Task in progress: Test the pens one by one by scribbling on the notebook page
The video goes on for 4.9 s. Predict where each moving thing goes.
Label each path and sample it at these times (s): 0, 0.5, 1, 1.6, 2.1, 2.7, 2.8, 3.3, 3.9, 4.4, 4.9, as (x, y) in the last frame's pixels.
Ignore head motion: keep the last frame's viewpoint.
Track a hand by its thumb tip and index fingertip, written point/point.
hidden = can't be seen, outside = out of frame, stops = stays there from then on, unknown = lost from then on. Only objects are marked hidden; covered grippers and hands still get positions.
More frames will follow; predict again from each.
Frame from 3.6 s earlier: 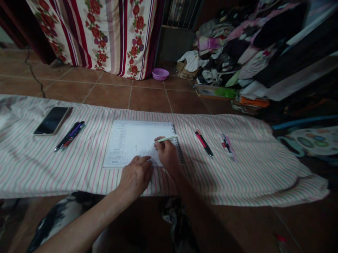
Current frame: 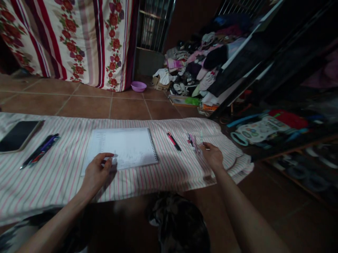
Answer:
pale green pen: (201, 140) (196, 143) (193, 142) stops
blue and red patterned pen: (42, 153) (42, 153) (42, 153) (42, 153) (42, 153) (44, 148) (45, 148) (78, 140) (103, 145) (110, 145) (110, 146)
silver pen tip cone: hidden hidden hidden hidden hidden hidden hidden (101, 145) (122, 145) (127, 144) (127, 142)
right hand: (201, 146)/(202, 144) (198, 145)/(197, 145) (198, 145)/(197, 143) (167, 136)/(165, 133) (122, 147)/(120, 145) (123, 148)/(119, 146) (123, 148)/(120, 147) (121, 148)/(118, 146) (121, 144)/(121, 144) (128, 142)/(127, 146) (128, 142)/(127, 140)

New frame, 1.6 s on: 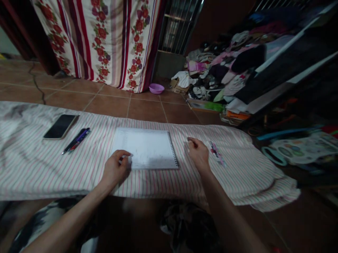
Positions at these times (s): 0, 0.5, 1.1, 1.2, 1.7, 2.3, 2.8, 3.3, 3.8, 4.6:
blue and red patterned pen: (78, 143) (78, 143) (80, 140) (81, 140) (108, 136) (129, 144) (136, 145) stops
silver pen tip cone: hidden hidden hidden hidden (125, 143) (144, 145) (150, 145) stops
left hand: (126, 157)/(130, 156) (87, 144)/(89, 142) (80, 145)/(78, 145) (81, 146)/(79, 148) (114, 140)/(113, 140) (133, 147)/(134, 143) (143, 147)/(141, 144) stops
right hand: (190, 142)/(187, 139) (145, 147)/(142, 145) (144, 149)/(141, 147) (145, 149)/(141, 147) (143, 149)/(140, 146) (145, 145)/(144, 144) (151, 143)/(149, 148) (151, 143)/(149, 141) (152, 143)/(152, 149) (153, 142)/(151, 147)

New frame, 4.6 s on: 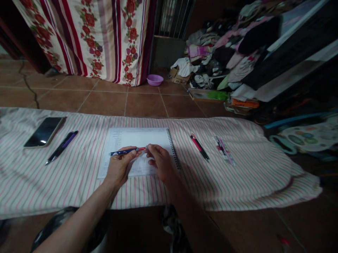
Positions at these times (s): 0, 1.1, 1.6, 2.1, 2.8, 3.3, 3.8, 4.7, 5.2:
right hand: (149, 145)/(147, 150) (149, 145)/(148, 153) (148, 149)/(147, 154) (148, 146)/(148, 156) (148, 147)/(148, 155) (149, 146)/(149, 156) (150, 146)/(148, 151) (149, 147)/(149, 157) (151, 149)/(149, 147)

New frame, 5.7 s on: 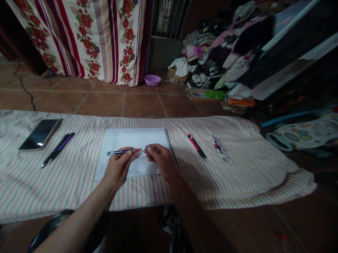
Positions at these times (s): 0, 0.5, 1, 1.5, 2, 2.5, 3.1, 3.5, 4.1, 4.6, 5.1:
silver pen tip cone: (145, 150) (146, 149) (145, 148) (147, 147) (150, 146) (159, 144) (163, 149) (163, 150) hidden hidden hidden
right hand: (148, 147)/(146, 149) (148, 148)/(146, 146) (148, 149)/(147, 146) (150, 146)/(149, 143) (152, 144)/(152, 143) (162, 145)/(159, 144) (162, 150)/(161, 146) (160, 150)/(161, 144) (150, 151)/(148, 146) (150, 150)/(146, 150) (150, 150)/(146, 149)

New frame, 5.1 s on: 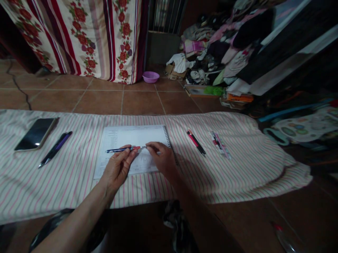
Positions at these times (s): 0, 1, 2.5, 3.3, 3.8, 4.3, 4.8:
blue and red patterned pen: (123, 150) (119, 148) (119, 149) (122, 150) (118, 150) (112, 151) (113, 151)
thin white ink refill: (143, 147) (141, 144) (141, 146) (142, 148) (144, 147) (152, 140) (145, 142)
left hand: (129, 151)/(129, 147) (124, 150)/(125, 145) (124, 151)/(126, 146) (128, 152)/(129, 148) (123, 151)/(125, 147) (117, 153)/(119, 148) (119, 153)/(120, 149)
right hand: (149, 147)/(145, 146) (155, 143)/(151, 142) (145, 150)/(143, 142) (143, 150)/(142, 148) (151, 148)/(149, 146) (160, 142)/(158, 141) (153, 147)/(152, 147)

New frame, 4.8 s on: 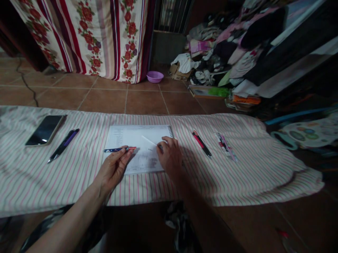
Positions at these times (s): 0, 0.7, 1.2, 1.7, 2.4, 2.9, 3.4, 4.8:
blue and red patterned pen: (120, 150) (130, 151) (137, 159) (125, 160) (117, 147) (126, 147) (129, 150) (130, 149)
left hand: (125, 152)/(127, 148) (136, 153)/(139, 154) (137, 168)/(135, 155) (130, 161)/(125, 158) (124, 150)/(125, 146) (132, 152)/(134, 147) (135, 155)/(136, 150) (135, 155)/(136, 150)
right hand: (158, 147)/(158, 147) (145, 150)/(143, 149) (143, 157)/(143, 153) (144, 155)/(142, 149) (144, 153)/(141, 144) (142, 155)/(143, 134) (150, 147)/(148, 139) (161, 142)/(158, 140)

